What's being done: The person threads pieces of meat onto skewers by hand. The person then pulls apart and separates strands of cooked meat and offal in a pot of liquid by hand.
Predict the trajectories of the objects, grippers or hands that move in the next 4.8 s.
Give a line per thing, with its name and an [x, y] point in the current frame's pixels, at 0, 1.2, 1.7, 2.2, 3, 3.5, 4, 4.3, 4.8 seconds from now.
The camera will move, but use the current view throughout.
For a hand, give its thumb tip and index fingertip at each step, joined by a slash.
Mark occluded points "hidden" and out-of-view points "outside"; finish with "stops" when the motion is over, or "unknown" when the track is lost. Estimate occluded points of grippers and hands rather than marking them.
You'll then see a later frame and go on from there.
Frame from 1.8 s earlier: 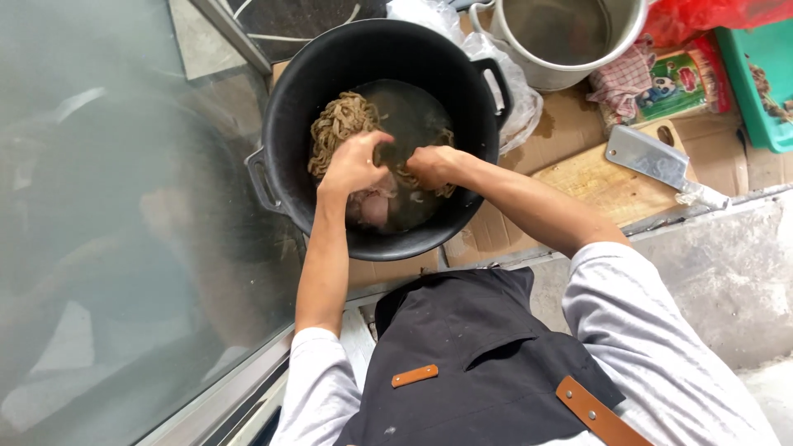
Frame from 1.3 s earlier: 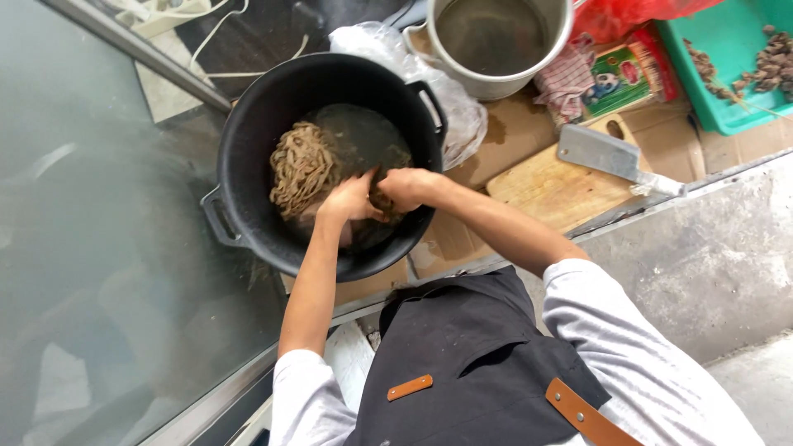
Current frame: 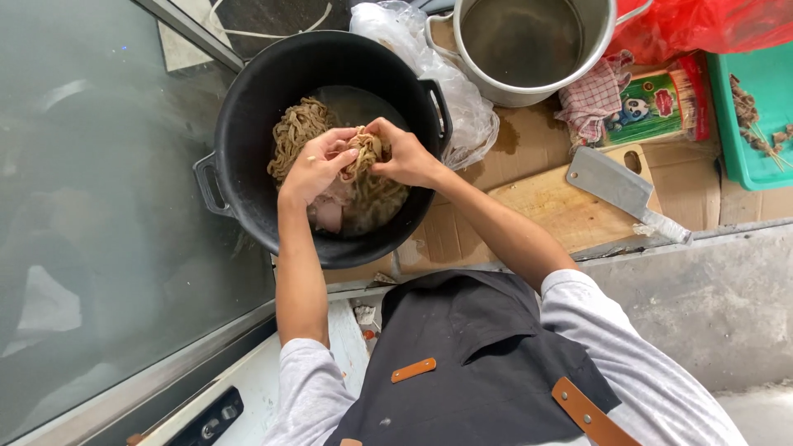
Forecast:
thin bamboo skewer: [317, 152] [301, 141] [331, 146] [342, 156] [325, 150] hidden hidden hidden [328, 146]
tan strand of cooked intestine: [365, 155] [358, 130] [373, 135] [363, 124] [370, 134] [376, 119] [381, 133] [378, 145] [365, 120]
left hand: [357, 152]/[362, 132] [341, 128]/[335, 101] [346, 135]/[354, 121] [370, 145]/[368, 128] [339, 134]/[342, 127] [333, 155]/[337, 145] [323, 161]/[322, 159] [368, 155]/[362, 133] [351, 129]/[358, 131]
right hand: [370, 168]/[366, 135] [367, 131]/[374, 117] [374, 136]/[357, 113] [368, 134]/[357, 121] [377, 137]/[378, 134] [370, 117]/[376, 116] [392, 140]/[381, 130] [381, 140]/[374, 136] [369, 122]/[374, 114]

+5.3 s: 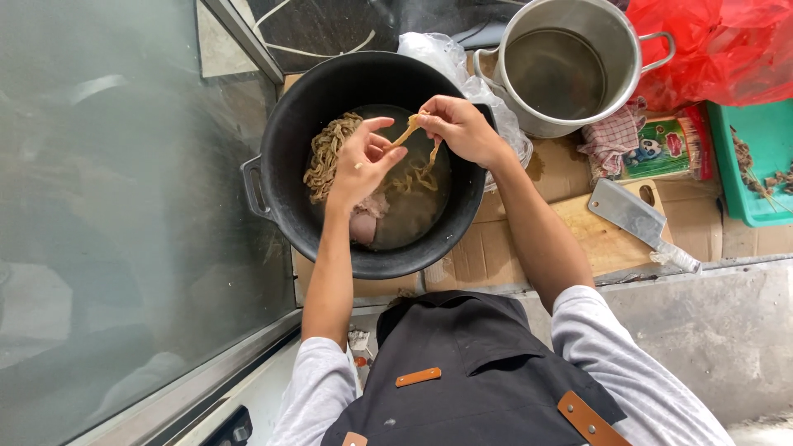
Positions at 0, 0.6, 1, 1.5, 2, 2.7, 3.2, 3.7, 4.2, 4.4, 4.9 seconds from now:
thin bamboo skewer: [372, 156] [379, 161] [373, 162] [379, 170] [380, 167] [375, 170] [385, 171] [389, 172] stops
tan strand of cooked intestine: [414, 128] [418, 152] [409, 148] [417, 158] [405, 146] [407, 156] [408, 153] [410, 148] [410, 155] stops
left hand: [402, 148]/[392, 124] [407, 142]/[414, 143] [398, 135]/[408, 151] [414, 168]/[418, 158] [411, 159]/[407, 141] [392, 146]/[405, 145] [412, 156]/[413, 150] [411, 156]/[417, 147] [409, 158]/[412, 154] [407, 157]/[412, 157] [412, 162]/[411, 158]
right hand: [421, 117]/[421, 123] [421, 124]/[420, 138] [415, 135]/[417, 147] [418, 129]/[414, 145] [418, 154]/[419, 149] [417, 168]/[416, 175] [419, 165]/[416, 166] [417, 150]/[419, 138] [416, 151]/[420, 149] [422, 148]/[424, 150] [424, 151]/[418, 145]

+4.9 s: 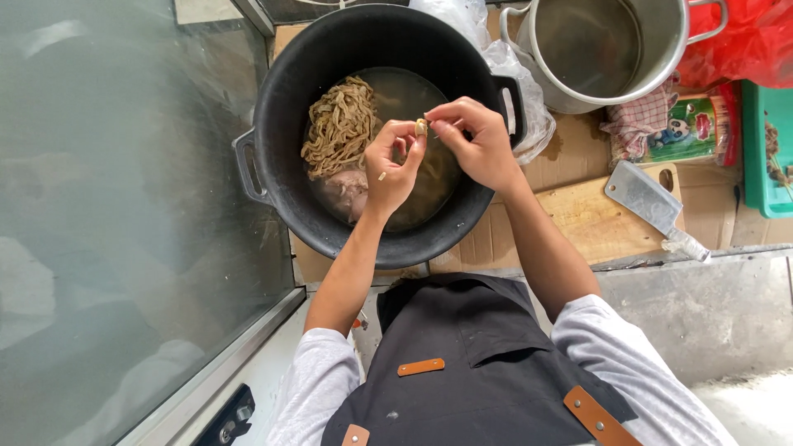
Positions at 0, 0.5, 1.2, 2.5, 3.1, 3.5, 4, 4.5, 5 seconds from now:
thin bamboo skewer: [400, 152] [401, 156] [398, 155] [397, 155] [393, 152] [396, 155] [394, 156] [388, 155] [380, 158]
tan strand of cooked intestine: [421, 130] [423, 140] [422, 140] [423, 142] [411, 145] [411, 151] [413, 148] [420, 140] [411, 151]
left hand: [423, 137]/[423, 132] [423, 142]/[421, 137] [414, 146]/[426, 130] [415, 150]/[428, 135] [424, 146]/[424, 139] [427, 153]/[425, 141] [418, 145]/[423, 138] [414, 145]/[421, 135] [407, 155]/[406, 154]
right hand: [438, 127]/[432, 118] [430, 130]/[431, 125] [440, 137]/[439, 124] [454, 100]/[457, 94] [442, 130]/[441, 122] [426, 150]/[429, 137] [431, 138]/[434, 134] [435, 129]/[440, 127] [437, 145]/[422, 131]

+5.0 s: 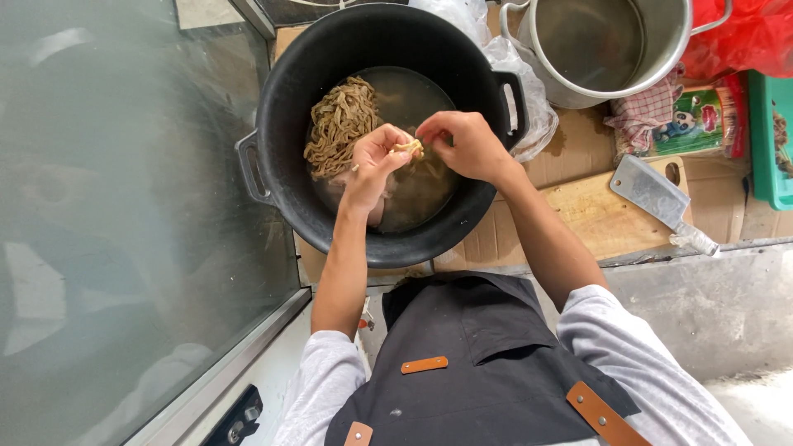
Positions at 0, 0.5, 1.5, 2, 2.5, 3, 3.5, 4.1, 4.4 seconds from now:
thin bamboo skewer: [379, 156] [371, 147] [381, 143] [397, 149] [399, 153] [372, 141] [389, 147] stops
tan strand of cooked intestine: [410, 147] [399, 146] [416, 130] [418, 123] [417, 129] [405, 147] [424, 141] [421, 132] [422, 131]
left hand: [406, 152]/[405, 151] [395, 145]/[396, 142] [409, 127]/[412, 120] [415, 132]/[413, 121] [412, 137]/[410, 132] [380, 119]/[379, 121] [396, 133]/[397, 127] [419, 132]/[419, 129] [415, 131]/[420, 128]
right hand: [436, 141]/[421, 127] [410, 156]/[410, 156] [426, 126]/[419, 130] [423, 127]/[418, 127] [423, 131]/[424, 130] [417, 147]/[417, 145] [431, 140]/[429, 138] [430, 136]/[426, 136] [430, 131]/[429, 127]

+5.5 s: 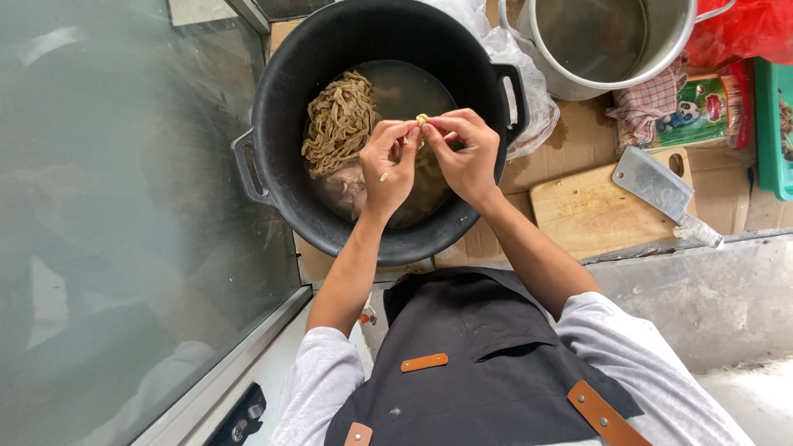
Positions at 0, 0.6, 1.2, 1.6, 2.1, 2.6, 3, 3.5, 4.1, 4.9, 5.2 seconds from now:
right hand: [428, 124]/[429, 117] [424, 122]/[432, 120] [438, 117]/[437, 119] [428, 131]/[424, 132] [431, 128]/[424, 132] [429, 130]/[423, 131] [430, 126]/[427, 127] [425, 132]/[426, 122] [426, 131]/[432, 130] [436, 122]/[433, 120] [426, 132]/[425, 126]

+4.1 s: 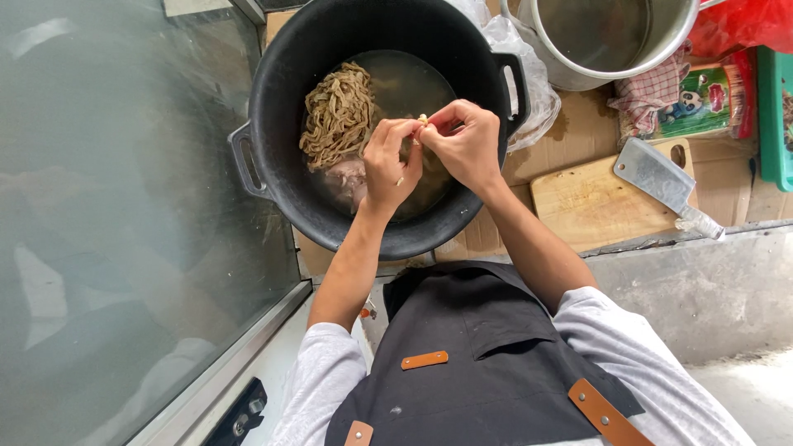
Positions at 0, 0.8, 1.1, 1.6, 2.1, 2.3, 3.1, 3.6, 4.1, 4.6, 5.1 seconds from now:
thin bamboo skewer: [410, 155] [403, 152] [404, 153] [407, 153] [412, 148] [407, 151] [403, 155] [383, 140] [398, 149] [403, 154] [404, 157]
tan strand of cooked intestine: [423, 121] [420, 123] [419, 126] [425, 128] [425, 136] [430, 146] [436, 138] [417, 126] [429, 136] [427, 129] [424, 141]
left hand: [418, 132]/[417, 123] [413, 123]/[413, 125] [417, 125]/[415, 125] [423, 128]/[420, 129] [421, 130]/[423, 128] [423, 133]/[426, 128] [429, 156]/[429, 124] [412, 129]/[404, 103] [426, 134]/[424, 129] [424, 139]/[423, 129] [419, 141]/[415, 140]
right hand: [425, 124]/[431, 124] [435, 115]/[431, 113] [424, 125]/[423, 119] [430, 124]/[436, 126] [436, 125]/[430, 116] [430, 135]/[423, 125] [438, 113]/[436, 117] [425, 132]/[428, 128] [437, 132]/[435, 131] [431, 136]/[434, 131] [429, 147]/[431, 140]

